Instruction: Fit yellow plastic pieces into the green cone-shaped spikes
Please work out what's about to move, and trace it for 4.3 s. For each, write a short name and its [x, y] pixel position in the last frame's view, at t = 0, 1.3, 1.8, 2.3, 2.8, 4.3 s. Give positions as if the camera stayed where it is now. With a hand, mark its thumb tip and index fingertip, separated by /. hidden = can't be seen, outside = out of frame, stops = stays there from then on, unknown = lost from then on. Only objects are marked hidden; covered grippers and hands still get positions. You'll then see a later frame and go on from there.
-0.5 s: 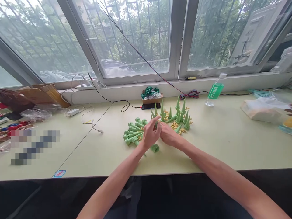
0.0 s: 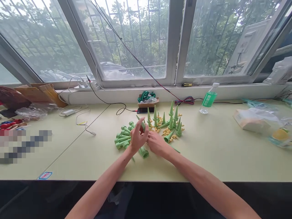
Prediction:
green cone-shaped spike: [142, 124] [145, 126] [146, 126] stops
left hand: [147, 126]/[146, 118] [149, 129]/[147, 130] [150, 129]/[149, 131] [152, 128]/[150, 132] [151, 127]/[149, 132] [152, 130]/[152, 129]
right hand: [149, 141]/[144, 143] [150, 142]/[142, 141] [154, 137]/[148, 138] [161, 126]/[158, 127] [159, 126]/[157, 126] [158, 127]/[157, 129]

